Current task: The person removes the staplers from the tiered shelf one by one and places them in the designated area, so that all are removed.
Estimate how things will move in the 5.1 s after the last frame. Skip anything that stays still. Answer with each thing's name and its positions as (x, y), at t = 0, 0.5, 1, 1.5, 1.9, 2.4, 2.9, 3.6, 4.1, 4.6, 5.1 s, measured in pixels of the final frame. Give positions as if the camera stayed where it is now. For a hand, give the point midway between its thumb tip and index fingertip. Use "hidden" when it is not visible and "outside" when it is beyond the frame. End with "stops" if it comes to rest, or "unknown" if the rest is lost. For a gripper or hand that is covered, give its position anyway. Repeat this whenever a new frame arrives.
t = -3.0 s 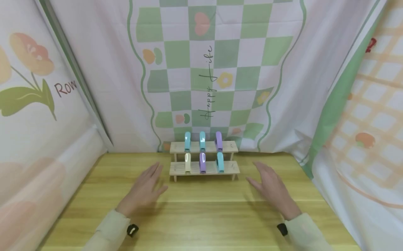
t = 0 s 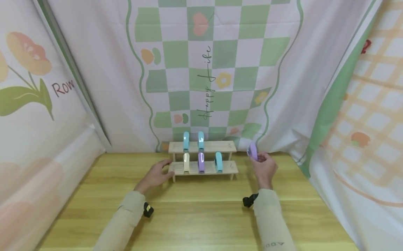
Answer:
purple stapler: (253, 151) (249, 159) (248, 160) stops
light blue stapler: (201, 140) (201, 140) (201, 140) (201, 140) (201, 140) (201, 140) (201, 140) (228, 143) (259, 148) (267, 157) (265, 161)
right hand: (261, 156) (256, 162) (257, 164) (257, 155) (238, 146) (212, 141) (209, 142) (237, 146) (268, 151) (276, 160) (274, 164)

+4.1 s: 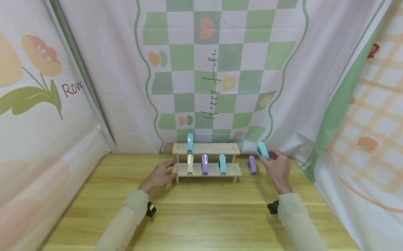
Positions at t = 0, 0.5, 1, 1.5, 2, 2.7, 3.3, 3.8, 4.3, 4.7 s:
light blue stapler: (263, 151) (271, 159) (269, 164) stops
light blue stapler: (190, 142) (190, 142) (190, 142) (190, 142) (190, 142) (190, 142) (190, 141) (203, 140) (251, 144) (282, 152)
right hand: (272, 154) (280, 163) (278, 167) (279, 161) (256, 145) (202, 143) (198, 144) (213, 143) (262, 147) (292, 155)

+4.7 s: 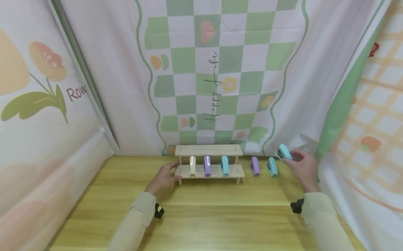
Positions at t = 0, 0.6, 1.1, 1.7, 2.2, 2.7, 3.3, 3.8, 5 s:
light blue stapler: (285, 153) (287, 162) (286, 166) stops
light blue stapler: (225, 165) (225, 165) (225, 165) (225, 165) (225, 165) (225, 163) (232, 167) (256, 173) (261, 184)
right hand: (294, 156) (297, 164) (296, 169) (288, 163) (250, 164) (232, 165) (240, 169) (265, 175) (271, 180)

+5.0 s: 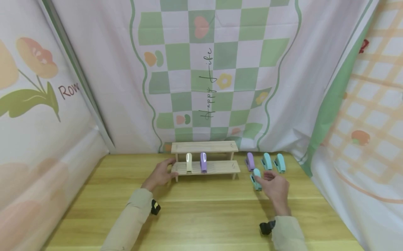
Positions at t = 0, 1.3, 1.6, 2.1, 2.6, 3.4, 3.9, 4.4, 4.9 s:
purple stapler: (203, 162) (203, 161) (207, 164) (237, 168) (273, 170) (276, 177) stops
right hand: (266, 175) (211, 165) (216, 168) (246, 172) (282, 174) (286, 180) (285, 181) (278, 169) (238, 158)

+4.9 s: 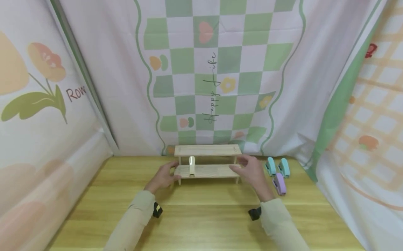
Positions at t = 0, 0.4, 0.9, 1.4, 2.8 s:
cream stapler: (192, 166) (192, 166) (192, 164) (202, 169) (296, 178)
right hand: (241, 162) (209, 165) (199, 168) (213, 173) (307, 181)

